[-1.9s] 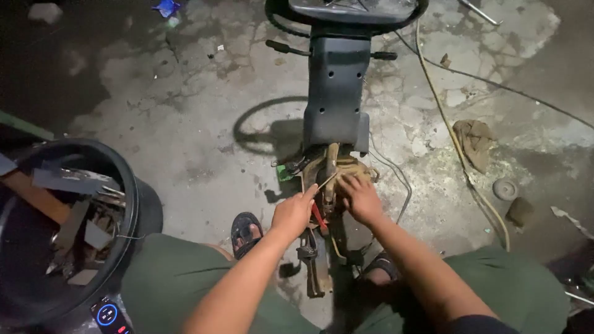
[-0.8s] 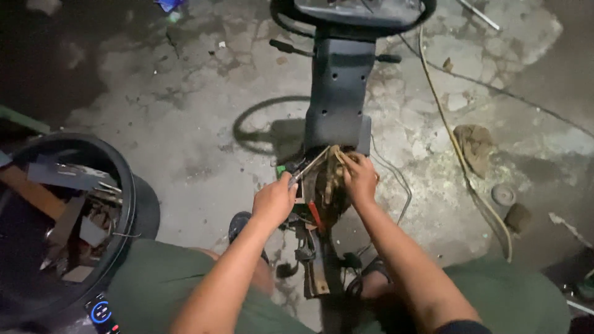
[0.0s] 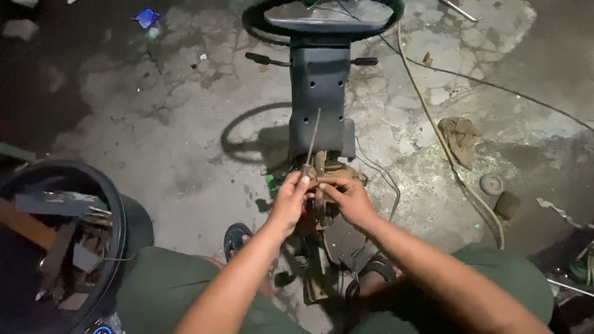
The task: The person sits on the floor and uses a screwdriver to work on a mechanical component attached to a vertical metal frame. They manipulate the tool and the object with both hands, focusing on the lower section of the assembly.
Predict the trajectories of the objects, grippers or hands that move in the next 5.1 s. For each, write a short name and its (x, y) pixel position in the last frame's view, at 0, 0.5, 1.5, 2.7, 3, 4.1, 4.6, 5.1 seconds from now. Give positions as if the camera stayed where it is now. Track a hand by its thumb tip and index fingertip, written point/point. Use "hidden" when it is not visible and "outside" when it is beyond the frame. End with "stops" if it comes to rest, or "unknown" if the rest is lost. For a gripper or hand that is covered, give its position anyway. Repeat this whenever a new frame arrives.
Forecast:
screwdriver: (308, 162) (379, 123) (367, 126) (363, 122) stops
left hand: (307, 177)/(312, 176) (310, 148)/(307, 147) (312, 143)/(290, 117) (293, 164)/(293, 154) (310, 164)/(309, 160) (321, 171)/(322, 168) (320, 162)/(323, 155) (322, 159)/(319, 161)
right hand: (324, 178)/(320, 172) (360, 134)/(361, 134) (369, 131)/(376, 122) (364, 126)/(367, 120) (367, 129)/(368, 122) (368, 123)/(379, 123) (365, 121)/(375, 119) (365, 127)/(370, 120)

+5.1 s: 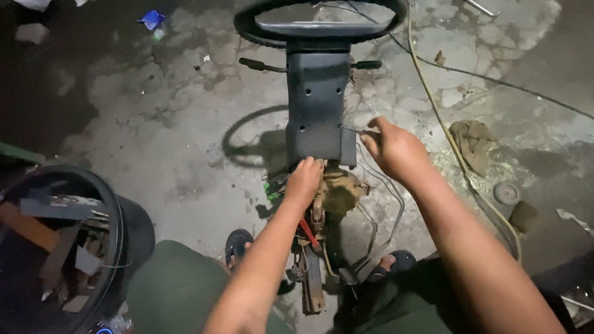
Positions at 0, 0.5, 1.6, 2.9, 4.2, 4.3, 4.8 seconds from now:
screwdriver: (364, 132) (362, 134) (361, 132) (370, 131) (317, 134) stops
left hand: (321, 168)/(318, 169) (323, 183)/(314, 185) (316, 175)/(311, 177) (303, 151)/(298, 149) (294, 144)/(293, 141) (293, 142)/(292, 141) (301, 133)/(301, 132)
right hand: (365, 139)/(370, 131) (372, 144)/(365, 146) (359, 140)/(364, 132) (373, 136)/(382, 129) (317, 144)/(326, 143) (321, 145)/(324, 137) (311, 146)/(324, 138)

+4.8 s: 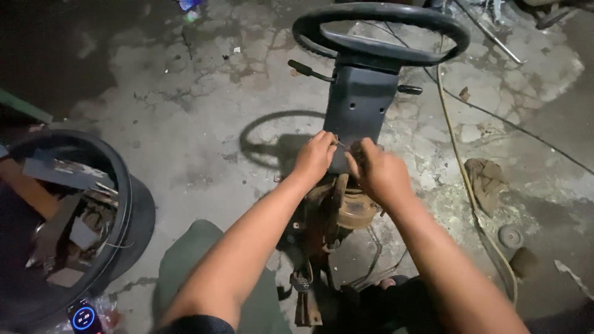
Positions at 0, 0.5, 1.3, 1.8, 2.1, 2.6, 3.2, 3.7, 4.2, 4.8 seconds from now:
screwdriver: (355, 150) (355, 149) (448, 121) (440, 118) (420, 118) (415, 117) (410, 116) stops
left hand: (334, 146)/(334, 145) (335, 149)/(335, 148) (346, 131)/(345, 127) (340, 148)/(347, 143) (347, 138)/(349, 133) (359, 116)/(360, 112) (360, 118)/(358, 116) (360, 117)/(359, 114) (353, 113)/(354, 107) (353, 120)/(356, 118)
right hand: (349, 162)/(363, 157) (353, 156)/(363, 156) (467, 116)/(465, 117) (451, 118)/(453, 114) (413, 119)/(428, 118) (404, 116)/(417, 118) (404, 118)/(414, 119) (403, 112)/(409, 110) (412, 104)/(422, 111) (408, 121)/(418, 99)

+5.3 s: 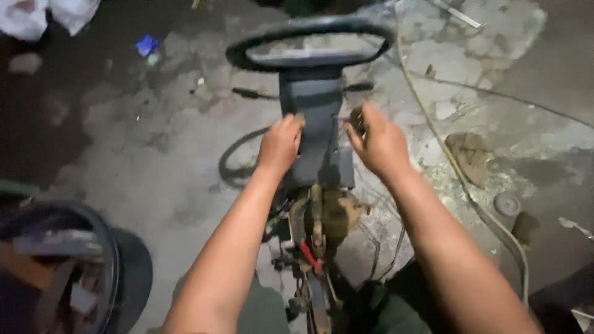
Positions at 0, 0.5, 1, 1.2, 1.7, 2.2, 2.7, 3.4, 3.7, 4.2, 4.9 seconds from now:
screwdriver: (355, 120) (348, 121) (328, 122) (324, 123) (311, 128) (318, 128) (370, 151) (367, 163) (357, 158) stops
left hand: (299, 133)/(299, 126) (295, 131)/(295, 128) (301, 124)/(303, 120) (299, 126)/(299, 125) (290, 141)/(289, 141) (297, 153)/(298, 151) (297, 168)/(301, 166) (321, 231)/(321, 234) (319, 234)/(320, 236) (317, 237)/(321, 226) (316, 237)/(321, 228)
right hand: (347, 128)/(355, 119) (351, 120)/(358, 112) (317, 126)/(323, 118) (314, 127)/(329, 122) (310, 138)/(313, 127) (308, 136)/(316, 128) (369, 148)/(373, 145) (365, 169)/(367, 161) (357, 157)/(367, 160) (358, 167)/(364, 159) (359, 169)/(360, 165)

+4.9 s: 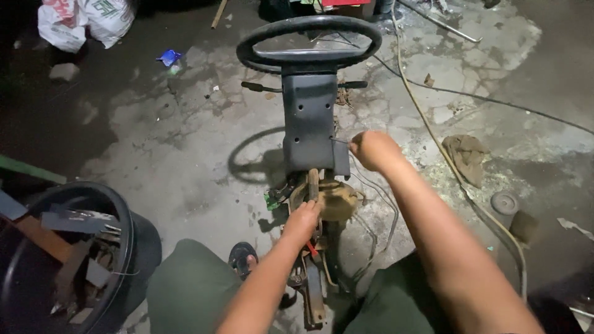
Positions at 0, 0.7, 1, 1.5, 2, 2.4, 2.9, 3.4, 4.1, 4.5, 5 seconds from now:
screwdriver: (351, 144) (340, 144) (350, 141) (347, 139) (356, 144) (370, 197) (371, 216) (396, 200) (399, 192) (400, 195) (395, 194)
left hand: (313, 219)/(317, 210) (312, 217)/(315, 213) (315, 215)/(318, 209) (315, 215)/(317, 208) (312, 219)/(315, 207) (312, 221)/(318, 211) (329, 219)/(331, 221) (349, 195)/(348, 199) (345, 200)/(344, 202) (335, 195)/(334, 197) (334, 196)/(331, 198)
right hand: (349, 150)/(352, 149) (349, 153)/(350, 158) (352, 144)/(355, 141) (348, 148)/(351, 141) (357, 149)/(359, 142) (374, 206)/(380, 202) (380, 226)/(376, 221) (402, 202)/(403, 200) (405, 193)/(403, 189) stops

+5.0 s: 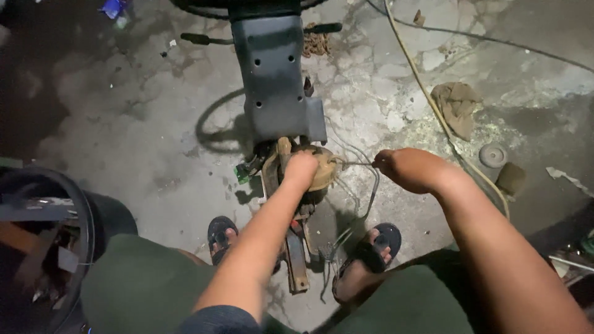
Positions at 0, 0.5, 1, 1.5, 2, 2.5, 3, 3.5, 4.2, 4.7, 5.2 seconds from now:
screwdriver: (372, 164) (372, 162) (375, 162) (370, 164) (367, 165) (363, 164) (366, 162) (369, 162) (361, 160) (346, 184) (333, 216)
left hand: (311, 164)/(309, 166) (314, 161)/(312, 163) (321, 164)/(319, 168) (327, 169)/(326, 171) (324, 165)/(324, 167) (323, 165)/(323, 166) (323, 166)/(325, 166) (323, 169)/(325, 173) (305, 175)/(305, 178) (278, 214)/(278, 218) (286, 201)/(287, 201)
right hand: (379, 166)/(378, 161) (379, 164)/(377, 158) (381, 163)/(378, 159) (377, 168)/(377, 165) (374, 170)/(373, 167) (372, 170)/(371, 169) (373, 165)/(374, 164) (375, 163)/(374, 161) (370, 164)/(365, 160) (347, 196)/(347, 184) (345, 226)/(341, 214)

